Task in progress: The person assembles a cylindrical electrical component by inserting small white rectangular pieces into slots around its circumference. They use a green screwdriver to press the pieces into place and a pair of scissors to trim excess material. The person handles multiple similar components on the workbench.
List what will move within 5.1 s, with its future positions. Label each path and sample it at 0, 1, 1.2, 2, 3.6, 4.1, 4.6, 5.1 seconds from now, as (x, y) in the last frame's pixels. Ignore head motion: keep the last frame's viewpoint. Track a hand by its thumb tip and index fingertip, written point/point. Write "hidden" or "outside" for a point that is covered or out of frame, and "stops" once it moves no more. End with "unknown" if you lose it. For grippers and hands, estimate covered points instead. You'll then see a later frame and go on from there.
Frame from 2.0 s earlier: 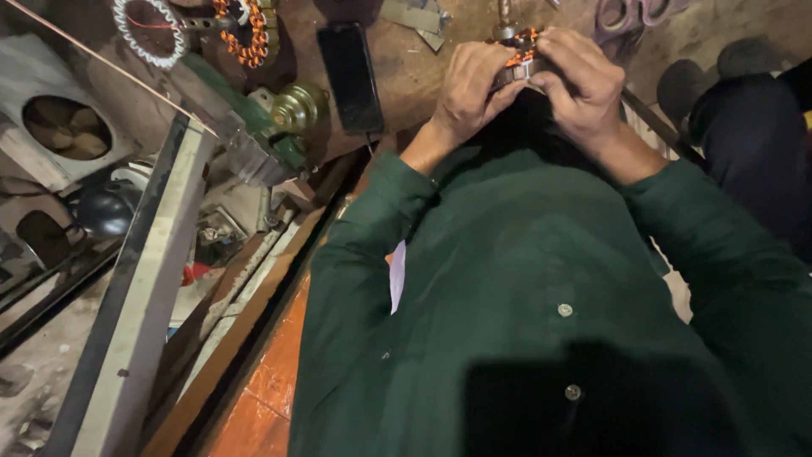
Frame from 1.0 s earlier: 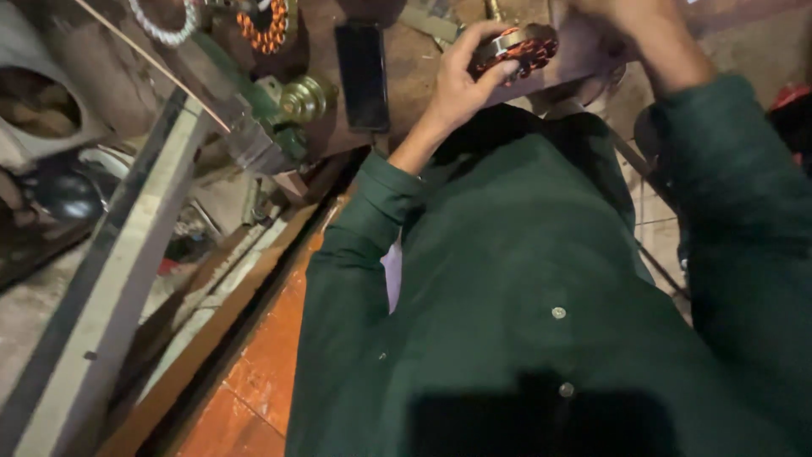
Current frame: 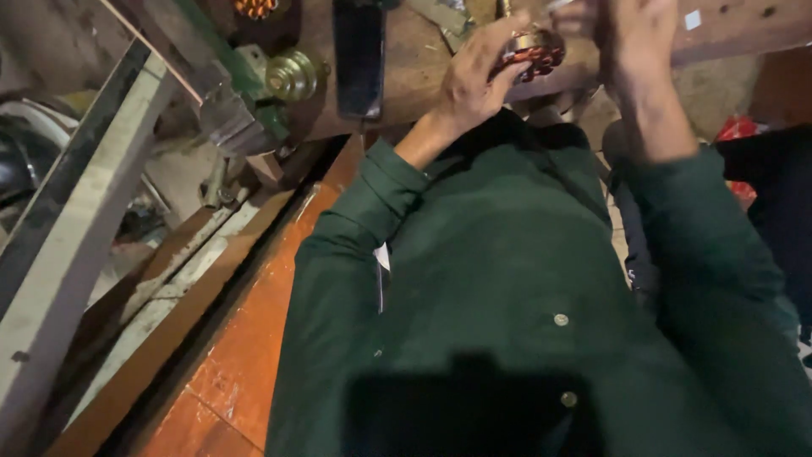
green-handled screwdriver: (577, 5) (625, 20) (627, 23) hidden outside stops
pink-handled scissors: (705, 41) (705, 41) (705, 41) (705, 41) (705, 41) (705, 41) (680, 16) (595, 60)
left hand: (523, 67)/(522, 26) (533, 61)/(539, 23) (536, 60)/(539, 24) (523, 65)/(542, 25) (520, 58)/(517, 36) (575, 41)/outside outside outside
right hand: (593, 6)/outside (580, 34)/(601, 25) (586, 40)/(605, 25) (594, 34)/(617, 39) unknown

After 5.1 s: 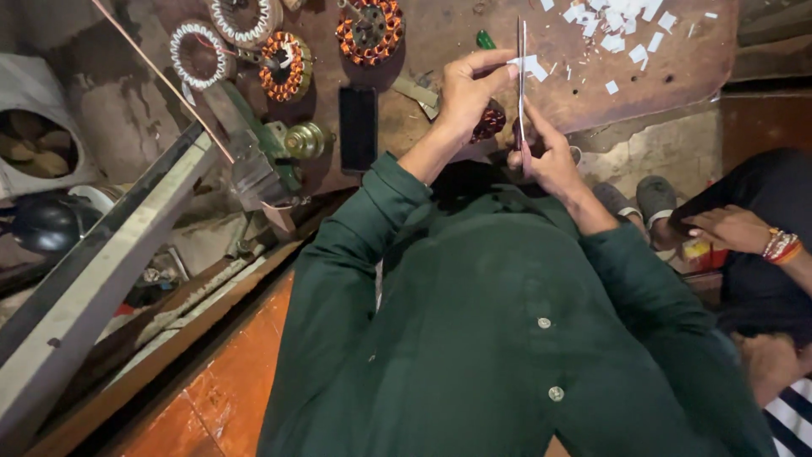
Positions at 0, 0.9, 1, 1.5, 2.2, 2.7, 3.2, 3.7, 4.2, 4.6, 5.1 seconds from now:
copper-wound stator with metal shaft: (487, 119) (487, 119) (487, 119) (487, 119) (487, 119) (487, 119) (478, 111) (471, 111) (478, 111) (479, 109) (478, 129)
pink-handled scissors: (521, 104) (559, 71) stops
small white insulation paper piece: (518, 62) (516, 82) (514, 80) (515, 86) (517, 89) (511, 91) (491, 109) (480, 106) (477, 102) (478, 101) hidden
left hand: (517, 65)/(518, 49) (511, 82)/(515, 68) (508, 82)/(512, 69) (507, 87)/(509, 70) (510, 96)/(497, 51) (510, 92)/(499, 72) (479, 120)/(476, 96) (474, 114)/(478, 92) (486, 114)/(475, 98) (488, 113)/(478, 101) (480, 142)/(478, 116)
right hand: (511, 155)/(523, 96) (529, 78)/(522, 72) (525, 82)/(519, 74) (522, 87)/(515, 81) (525, 96)/(519, 76) (520, 100)/(512, 80) (505, 117)/(499, 112) (496, 109)/(489, 109) (496, 106)/(488, 105) (490, 106)/(482, 104) (500, 132)/(502, 102)

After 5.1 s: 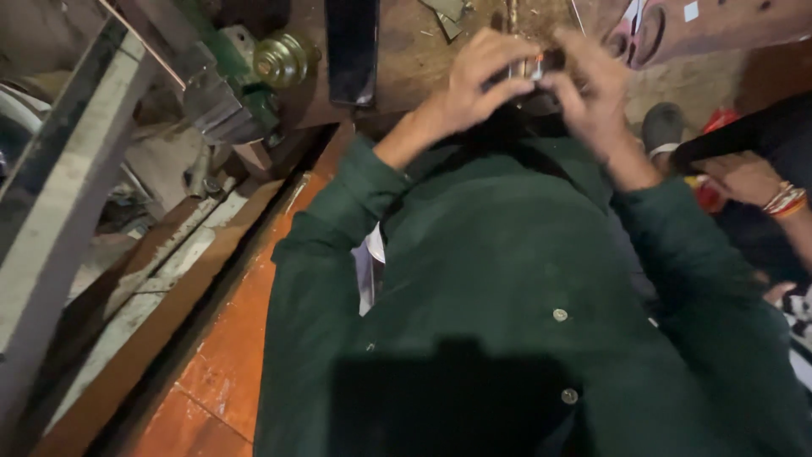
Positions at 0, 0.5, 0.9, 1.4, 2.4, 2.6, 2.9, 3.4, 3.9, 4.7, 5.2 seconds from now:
copper-wound stator with metal shaft: (527, 69) (519, 90) (526, 66) (540, 39) (688, 219) (597, 73) (541, 33) (565, 7) (536, 32) (543, 40) (527, 32)
green-handled screwdriver: (572, 6) (572, 6) (572, 6) (572, 6) (572, 6) (572, 6) (572, 6) (572, 6) outside hidden hidden
left hand: (525, 85)/(528, 48) (517, 106)/(511, 74) (518, 90)/(519, 49) (537, 50)/(540, 18) (658, 241)/(684, 238) (599, 86)/(604, 50) (542, 33)/(545, 5) (558, 22)/outside (542, 33)/(531, 0) (536, 51)/(538, 19) (532, 24)/outside
right hand: (551, 72)/(564, 32) (531, 103)/(543, 70) (548, 74)/(553, 39) (553, 52)/(575, 20) (667, 248)/(807, 239) (600, 67)/(629, 38) (558, 41)/(568, 25) (570, 11)/(596, 6) outside (557, 47)/(544, 59) (578, 19)/(564, 47)

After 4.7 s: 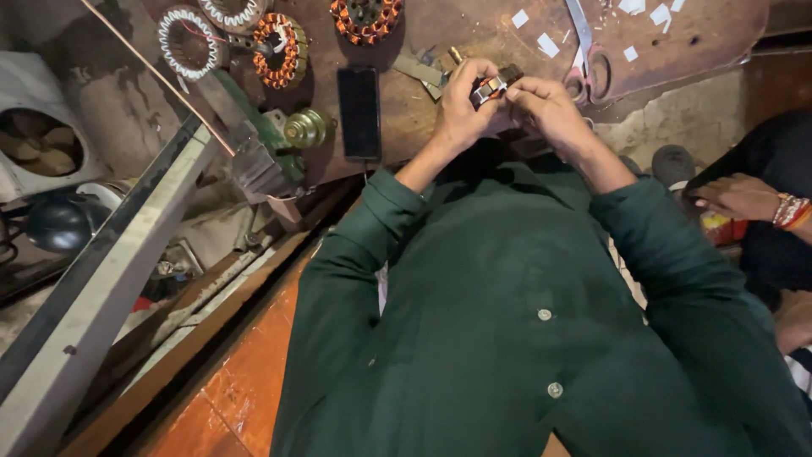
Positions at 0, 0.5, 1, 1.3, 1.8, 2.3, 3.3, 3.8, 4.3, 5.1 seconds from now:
copper-wound stator with metal shaft: (495, 86) (483, 83) (489, 96) (507, 100) (514, 83) (506, 79) (508, 80) (505, 83) (483, 86) (487, 91)
green-handled screwdriver: hidden hidden (556, 154) (631, 95) (598, 42) (575, 41) (599, 44) (556, 110) hidden hidden
small white insulation paper piece: hidden (528, 65) (544, 42) (544, 42) (544, 42) (544, 42) (544, 42) (544, 42) (544, 42) (502, 94)
left hand: (495, 97)/(490, 73) (489, 78)/(474, 55) (494, 120)/(494, 66) (501, 116)/(516, 75) (514, 93)/(520, 62) (511, 83)/(517, 53) (504, 91)/(514, 62) (505, 91)/(517, 62) (486, 95)/(485, 64) (492, 103)/(496, 76)
right hand: (513, 92)/(505, 103) (529, 71)/(524, 94) (554, 145)/(541, 130) (586, 97)/(580, 94) (548, 65)/(566, 46) (535, 59)/(553, 50) (549, 61)/(560, 58) (529, 89)/(536, 89) (569, 51)/(569, 18) (512, 102)/(508, 95)

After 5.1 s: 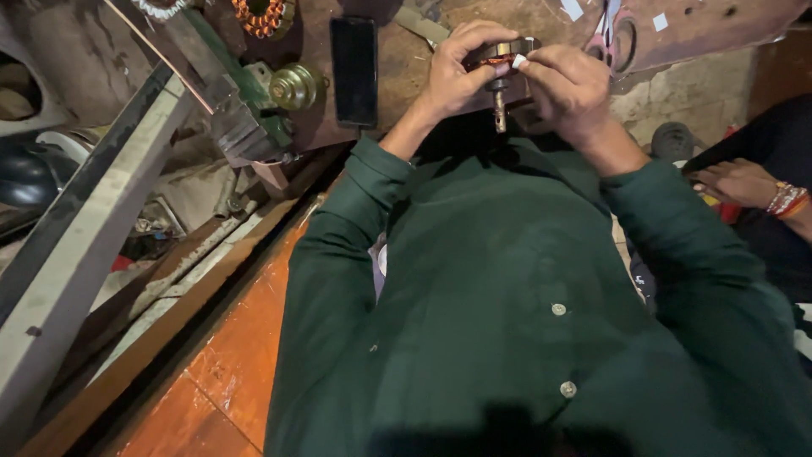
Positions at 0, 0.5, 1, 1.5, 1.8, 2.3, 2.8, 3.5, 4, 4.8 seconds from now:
copper-wound stator with metal shaft: (500, 55) (503, 50) (507, 51) (506, 51) (503, 81) (503, 79) (527, 62) (511, 64) stops
green-handled screwdriver: hidden hidden hidden hidden hidden hidden outside outside (586, 12) (619, 11)
left hand: (504, 70)/(512, 38) (504, 68)/(507, 37) (510, 60)/(511, 34) (507, 67)/(513, 40) (504, 100)/(509, 64) (505, 95)/(505, 62) (512, 66)/(518, 31) (514, 67)/(504, 34) (521, 66)/(519, 36) (515, 70)/(527, 33)
right hand: (528, 71)/(526, 62) (532, 59)/(528, 52) (533, 66)/(523, 58) (532, 69)/(527, 47) (516, 91)/(524, 53) (518, 86)/(523, 47) outside (583, 8)/outside (546, 43)/(562, 27) (565, 36)/(583, 24)

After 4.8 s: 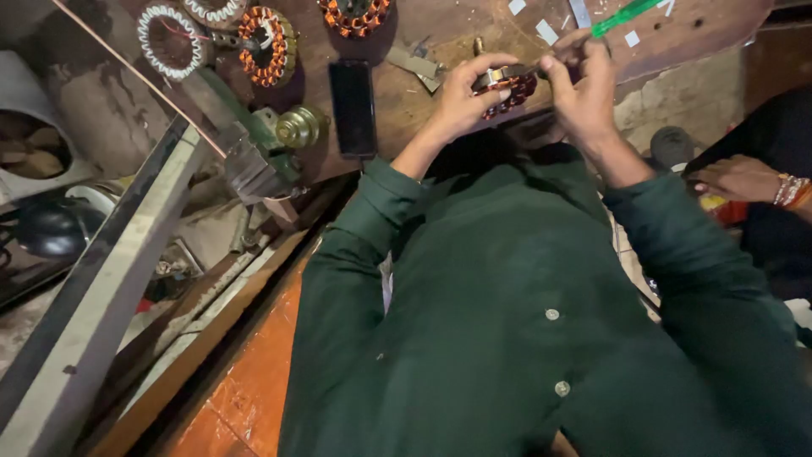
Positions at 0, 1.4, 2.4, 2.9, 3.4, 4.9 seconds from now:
green-handled screwdriver: (594, 32) outside stops
pink-handled scissors: (584, 22) (584, 22) (563, 85) (566, 83) (562, 74) (622, 34)
small white insulation paper piece: (516, 5) outside (517, 32) (522, 37) (521, 37) (527, 46)
left hand: (504, 93)/(511, 59) (502, 85)/(493, 37) (513, 38)/(517, 20) (518, 41)/(522, 23) (517, 40)/(522, 24) (523, 53)/(527, 34)
right hand: (547, 58)/(562, 46) outside (519, 143)/(547, 65) (514, 137)/(545, 53) (514, 136)/(546, 54) (583, 76)/(597, 40)

